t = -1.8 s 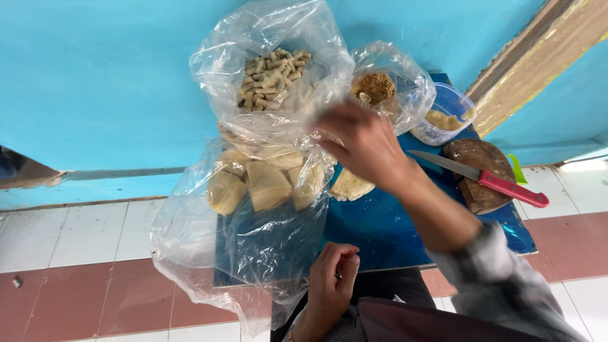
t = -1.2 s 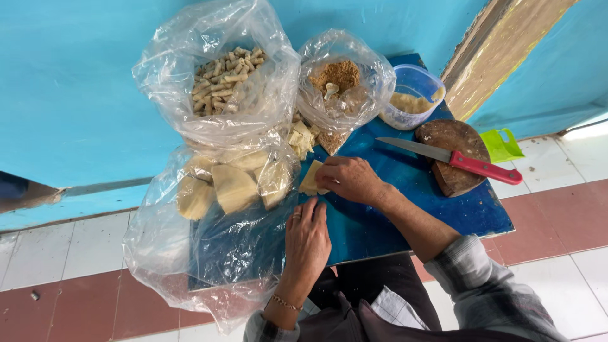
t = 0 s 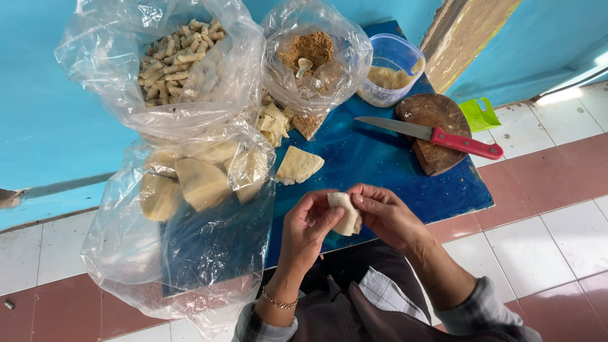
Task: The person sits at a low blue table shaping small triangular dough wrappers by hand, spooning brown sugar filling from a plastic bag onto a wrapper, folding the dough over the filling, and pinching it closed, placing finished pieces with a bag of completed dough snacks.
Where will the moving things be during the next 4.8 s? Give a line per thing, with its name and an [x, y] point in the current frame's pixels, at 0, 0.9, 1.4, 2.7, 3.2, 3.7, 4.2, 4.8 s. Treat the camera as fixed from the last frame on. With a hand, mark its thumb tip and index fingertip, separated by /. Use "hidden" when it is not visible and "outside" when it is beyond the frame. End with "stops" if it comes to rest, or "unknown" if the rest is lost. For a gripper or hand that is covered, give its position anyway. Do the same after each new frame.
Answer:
left hand: [340, 209]/[339, 195] [328, 234]/[329, 218] stops
right hand: [358, 197]/[349, 200] [381, 123]/[388, 89] [363, 109]/[367, 85] [364, 200]/[332, 197] [361, 199]/[344, 199] [371, 208]/[342, 203] [323, 63]/[319, 58] [298, 68]/[296, 64]

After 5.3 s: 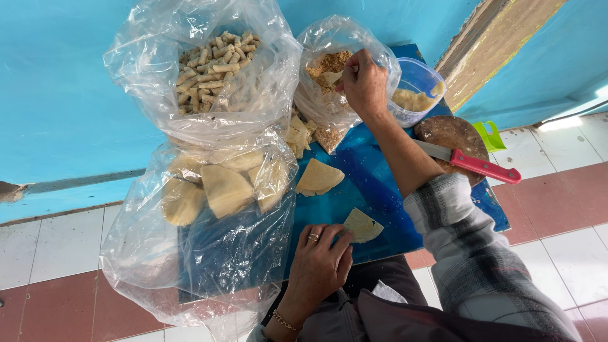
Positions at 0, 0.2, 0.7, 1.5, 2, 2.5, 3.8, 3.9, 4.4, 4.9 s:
small pale plastic spoon: [338, 80] [339, 82] [351, 81] [382, 186] [377, 221] [375, 221] [377, 218] [377, 218] [379, 141] [334, 87]
left hand: [349, 249]/[349, 236] [349, 249]/[350, 236] [349, 248]/[349, 236] [340, 231]/[338, 214] [360, 238]/[352, 201] [359, 237]/[351, 204] [353, 241]/[350, 217] [354, 241]/[349, 223] [357, 247]/[357, 233] [342, 239]/[334, 233]
right hand: [351, 66]/[350, 68] [351, 74]/[349, 76] [366, 81]/[364, 79] [413, 179]/[408, 179] [404, 221]/[400, 218] [406, 225]/[400, 222] [410, 221]/[404, 218] [410, 218]/[404, 214] [418, 137]/[414, 134] [364, 163]/[366, 154]

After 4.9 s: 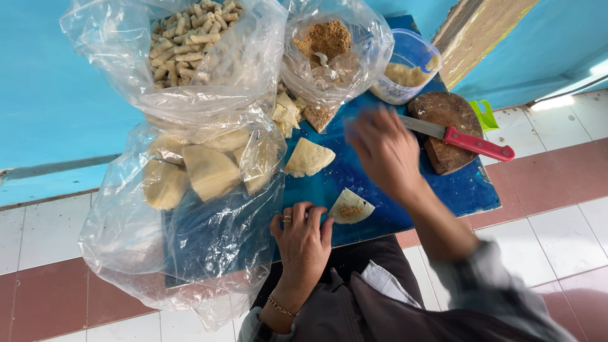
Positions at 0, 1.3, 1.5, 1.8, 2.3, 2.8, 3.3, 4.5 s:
thin triangular dough wrapper: [351, 207] [349, 207] [349, 205] [346, 202] [346, 200] [346, 199] [345, 197] [341, 195]
left hand: [331, 218]/[323, 213] [346, 214]/[341, 206] [350, 225]/[348, 215] [342, 220]/[343, 211] [345, 206]/[338, 202] [343, 211]/[342, 203] [340, 203]/[336, 203] [342, 202]/[341, 186]
right hand: [355, 140]/[356, 132] [361, 217]/[363, 209] [358, 229]/[357, 212] [354, 222]/[351, 210] [351, 210]/[351, 203] [351, 208]/[349, 200] [352, 213]/[351, 202] [355, 202]/[349, 192]

